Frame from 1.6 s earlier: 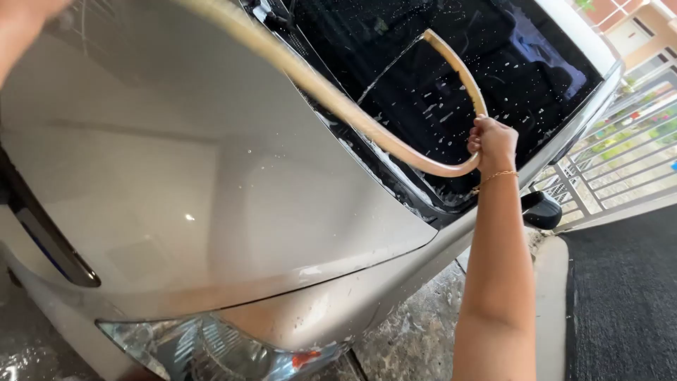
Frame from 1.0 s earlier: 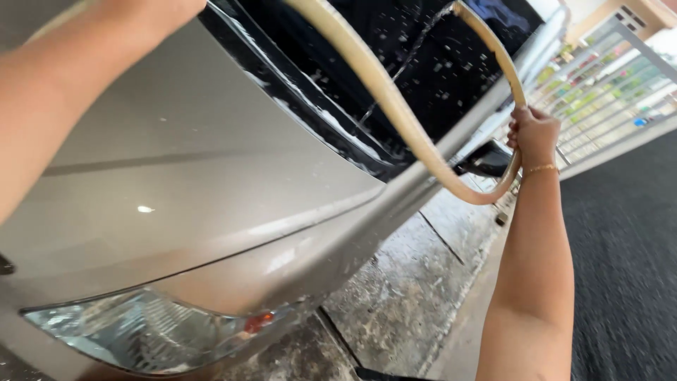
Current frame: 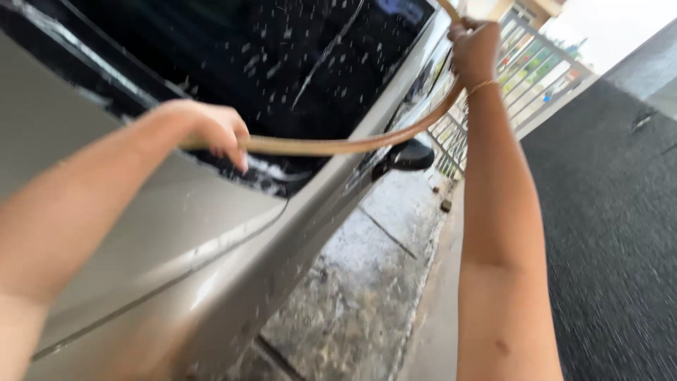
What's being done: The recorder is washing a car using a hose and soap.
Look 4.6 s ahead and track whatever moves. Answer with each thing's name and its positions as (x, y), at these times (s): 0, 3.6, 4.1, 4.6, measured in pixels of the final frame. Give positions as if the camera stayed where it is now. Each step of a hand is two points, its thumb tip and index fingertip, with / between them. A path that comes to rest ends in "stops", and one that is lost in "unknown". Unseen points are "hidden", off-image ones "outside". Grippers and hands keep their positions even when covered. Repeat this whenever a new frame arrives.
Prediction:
beige rubber hose: (354, 146) (213, 89) (317, 53) (306, 96)
right hand: (458, 23)/(457, 21) (212, 37)/(210, 32) outside/(323, 7) (461, 17)/(459, 16)

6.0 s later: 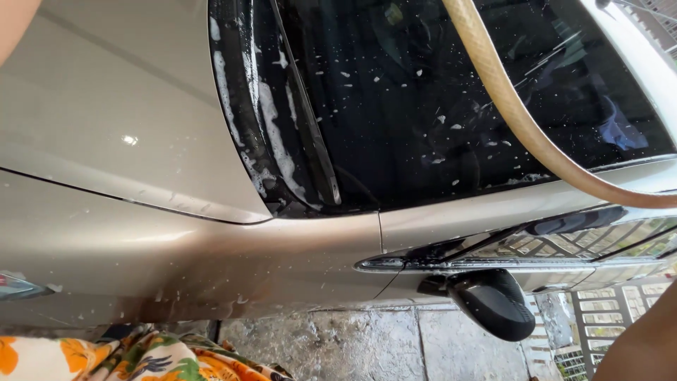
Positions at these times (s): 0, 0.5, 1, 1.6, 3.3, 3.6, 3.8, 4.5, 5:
beige rubber hose: hidden (410, 107) (318, 115) (175, 81) outside outside outside outside outside

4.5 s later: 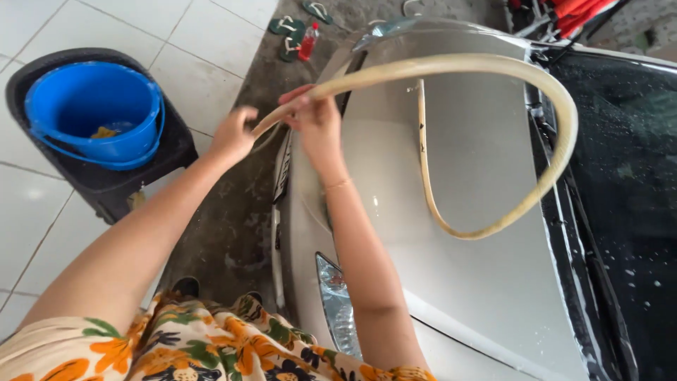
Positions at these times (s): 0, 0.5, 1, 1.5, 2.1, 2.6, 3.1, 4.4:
beige rubber hose: (402, 70) (350, 104) (427, 108) (406, 140) (455, 213) (420, 331) (355, 137) (441, 153)
left hand: (248, 127)/(256, 111) (216, 69)/(200, 81) (342, 108)/(330, 96) (284, 139)/(280, 126) (347, 192)/(339, 180) (332, 125)/(318, 112) (310, 137)/(297, 140) (299, 209)/(290, 181)
right hand: (298, 99)/(293, 97) (430, 112)/(421, 101) (249, 113)/(249, 104) (339, 142)/(336, 133) (314, 166)/(304, 164) (317, 187)/(324, 188) (400, 168)/(405, 165) (351, 147)/(362, 159)

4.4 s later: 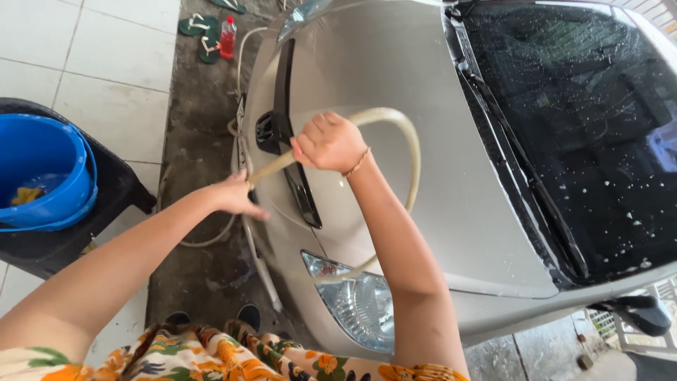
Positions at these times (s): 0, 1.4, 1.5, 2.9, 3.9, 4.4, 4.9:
beige rubber hose: (386, 114) (314, 154) (317, 147) (386, 250) (440, 303) (454, 334) (477, 330)
left hand: (265, 210)/(244, 185) (285, 138)/(286, 131) (279, 133)/(283, 125) (377, 252)/(378, 240) (428, 302)/(427, 284) (439, 349)/(434, 336) (448, 344)/(441, 332)
right hand: (296, 136)/(312, 144) (334, 222)/(336, 218) (334, 217)/(337, 213) (375, 282)/(383, 277) (452, 321)/(454, 322) (515, 341)/(506, 333) (529, 340)/(522, 330)

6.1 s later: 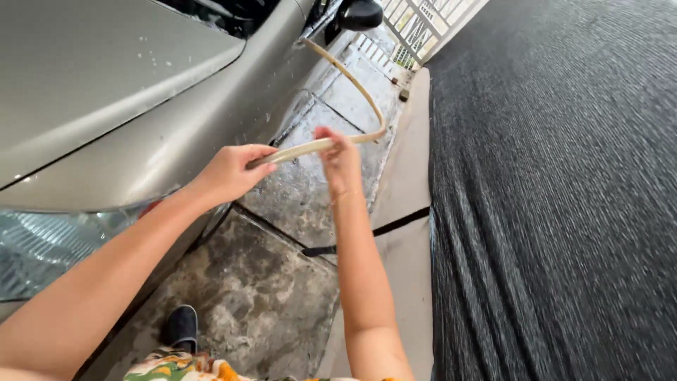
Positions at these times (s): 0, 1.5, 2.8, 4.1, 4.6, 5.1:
beige rubber hose: (301, 149) (403, 77) outside outside outside outside
black windshield wiper: outside outside (150, 17) hidden outside outside
left hand: (273, 169)/(275, 152) (314, 145)/(322, 131) (177, 31)/(181, 21) unknown
right hand: (342, 130)/(333, 129) outside outside outside outside outside

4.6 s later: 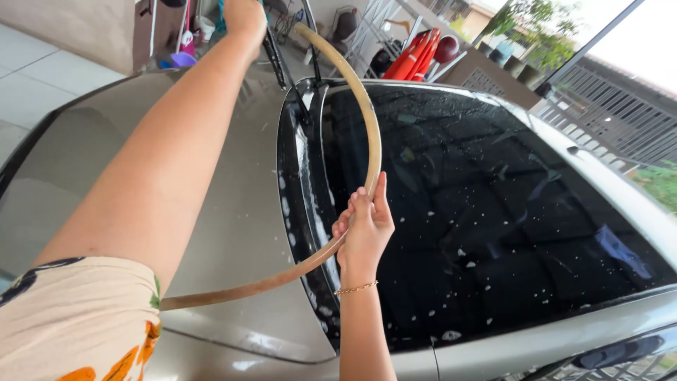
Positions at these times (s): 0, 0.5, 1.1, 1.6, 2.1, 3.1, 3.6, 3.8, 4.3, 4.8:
beige rubber hose: (374, 164) (394, 175) (329, 314) (193, 367) (79, 367) outside outside outside outside outside
black windshield wiper: (273, 48) (273, 58) (166, 36) hidden hidden hidden hidden hidden hidden hidden
left hand: outside (268, 41)/(265, 47) (251, 353)/(240, 355) outside unknown
right hand: (359, 191)/(381, 171) (383, 197)/(400, 174) (395, 241)/(409, 222) (343, 229)/(346, 229) (164, 241)/(173, 228) outside outside outside outside outside

